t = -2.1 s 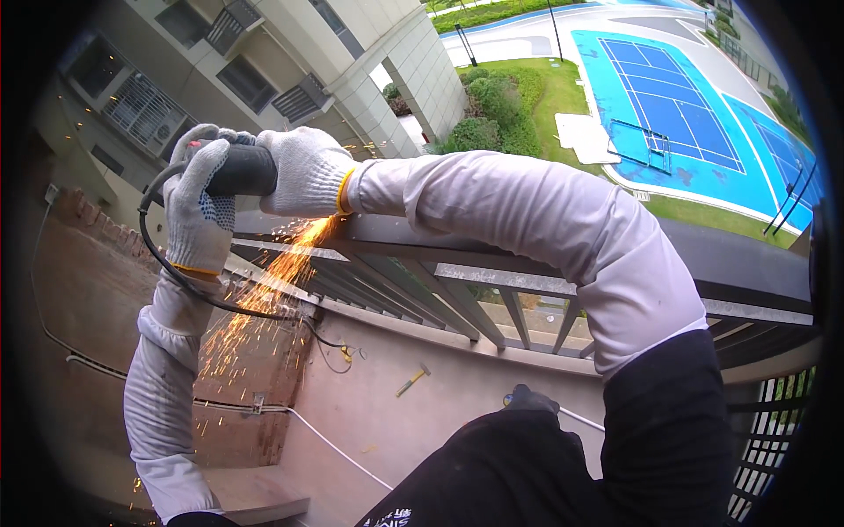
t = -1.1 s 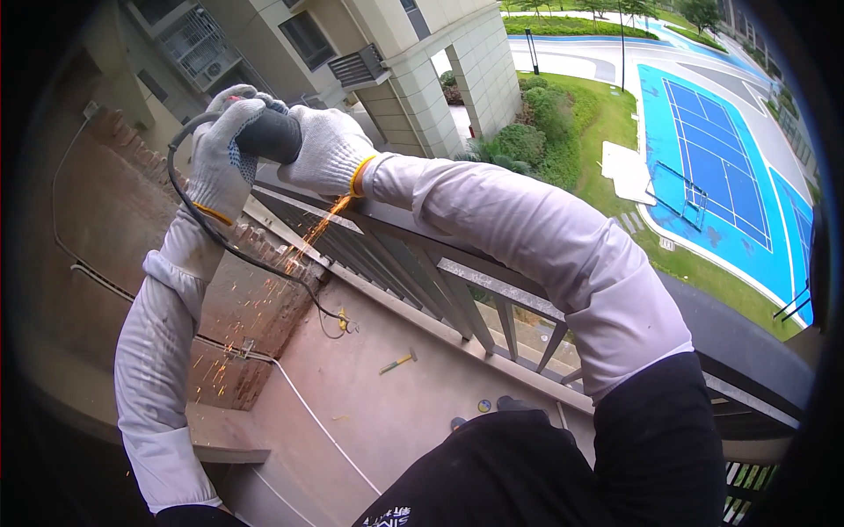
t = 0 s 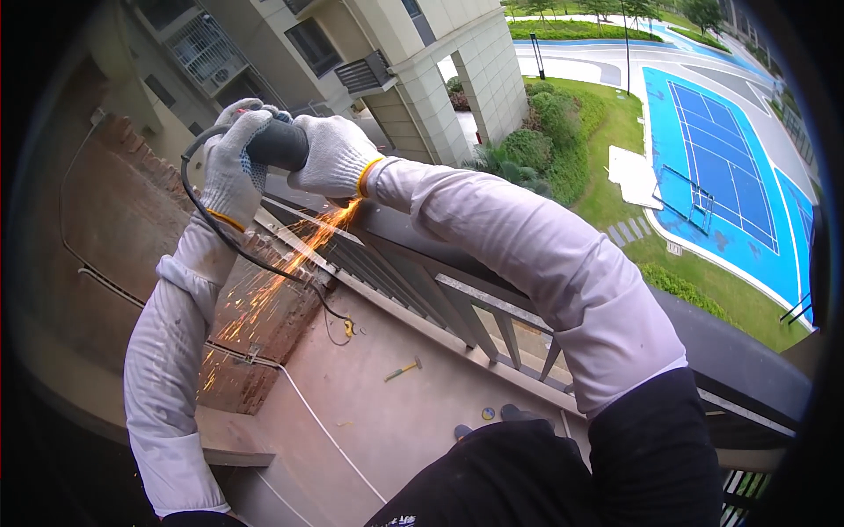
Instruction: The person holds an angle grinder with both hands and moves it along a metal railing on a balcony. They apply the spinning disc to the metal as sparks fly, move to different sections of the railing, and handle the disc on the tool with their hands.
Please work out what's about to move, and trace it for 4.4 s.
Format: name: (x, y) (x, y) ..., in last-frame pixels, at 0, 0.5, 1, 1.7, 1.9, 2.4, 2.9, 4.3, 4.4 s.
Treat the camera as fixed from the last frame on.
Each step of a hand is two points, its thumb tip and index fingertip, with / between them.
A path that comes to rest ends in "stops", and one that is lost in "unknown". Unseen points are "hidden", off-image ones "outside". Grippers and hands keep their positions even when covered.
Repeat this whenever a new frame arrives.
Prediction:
blue and black angle grinder: (291, 146) (295, 146) (294, 147) (294, 150) (293, 152) (288, 157) (289, 157) (284, 163) (285, 163)
left hand: (256, 115)/(259, 102) (258, 116)/(263, 104) (258, 116)/(265, 104) (256, 119)/(260, 110) (257, 125)/(260, 114) (245, 126)/(251, 113) (244, 128)/(251, 115) (246, 144)/(255, 133) (241, 142)/(250, 131)
right hand: (294, 173)/(296, 148) (297, 175)/(298, 149) (296, 176)/(297, 151) (292, 183)/(297, 153) (291, 183)/(296, 154) (290, 185)/(290, 156) (294, 183)/(290, 158) stops

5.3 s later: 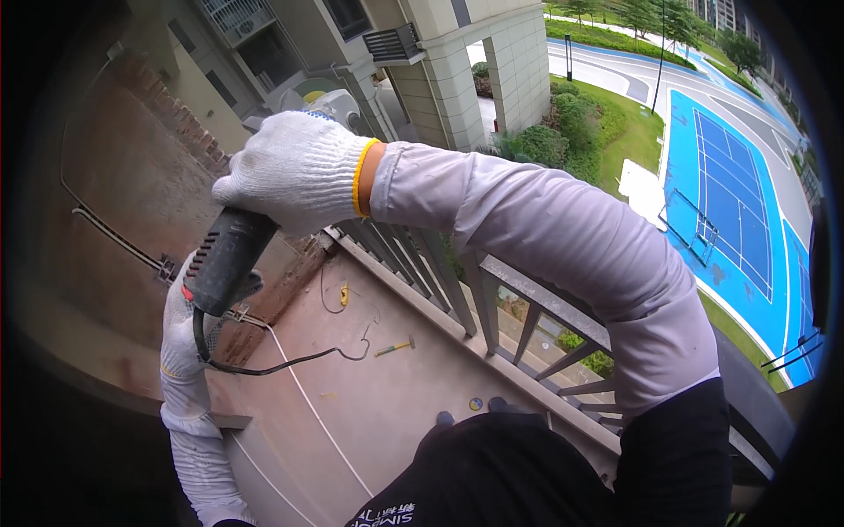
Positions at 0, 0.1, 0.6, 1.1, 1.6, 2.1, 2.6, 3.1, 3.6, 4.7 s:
blue and black angle grinder: (261, 204) (286, 231) (316, 324) (401, 316) (406, 285) (410, 280) (414, 275) (409, 270) stops
left hand: (213, 273)/(217, 234) (207, 280)/(255, 267) (336, 382)/(335, 366) (412, 387)/(410, 348) (330, 181)/(324, 132) (365, 174)/(382, 144) stops
right hand: (274, 209)/(256, 199) (280, 254)/(270, 250) (334, 349)/(337, 321) (360, 333)/(387, 313) (383, 295)/(402, 283) (388, 289)/(404, 279) (391, 284)/(410, 273) (387, 280)/(408, 266) stops

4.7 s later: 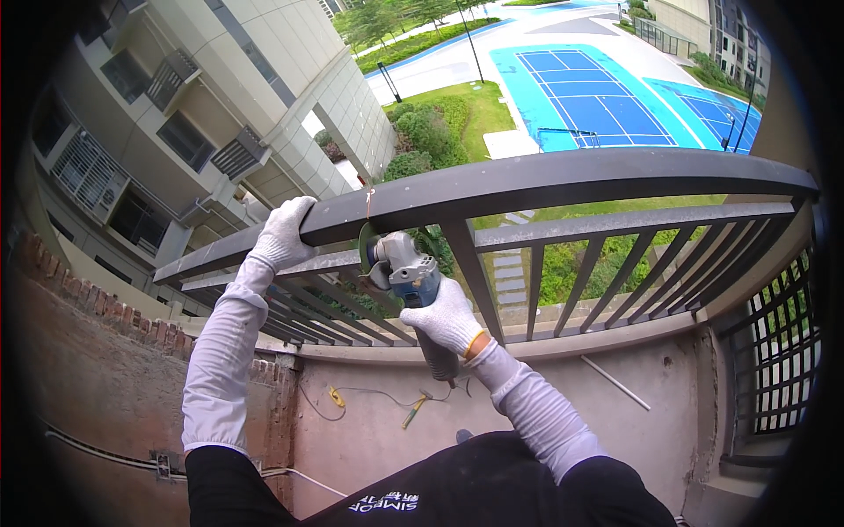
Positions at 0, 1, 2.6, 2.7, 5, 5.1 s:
blue and black angle grinder: (413, 292) (411, 290) (405, 290) (406, 291) (551, 417) (560, 416)
right hand: (402, 312)/(414, 293) (395, 313)/(406, 288) (385, 310)/(399, 289) (387, 311)/(400, 290) (541, 424)/(547, 427) (543, 428)/(549, 430)

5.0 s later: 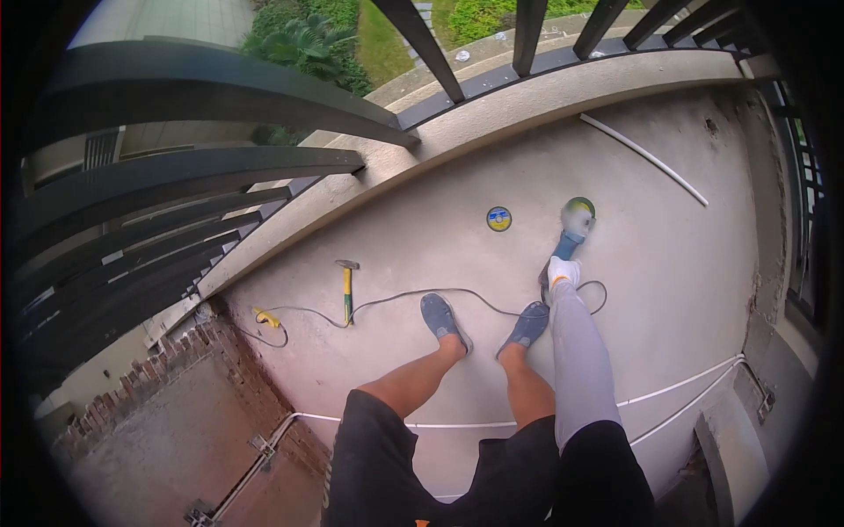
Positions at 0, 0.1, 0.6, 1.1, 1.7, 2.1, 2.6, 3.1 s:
blue and black angle grinder: (570, 240) (587, 239) (582, 229) stops
dark metal railing section: (185, 191) (185, 191) (185, 191) (64, 344) (54, 347) (70, 326) (88, 307) (62, 298)
right hand: (557, 259)/(568, 259) (564, 270)/(575, 269) (164, 480)/(126, 429) (33, 305)/(27, 271) (23, 269)/(26, 266) unknown

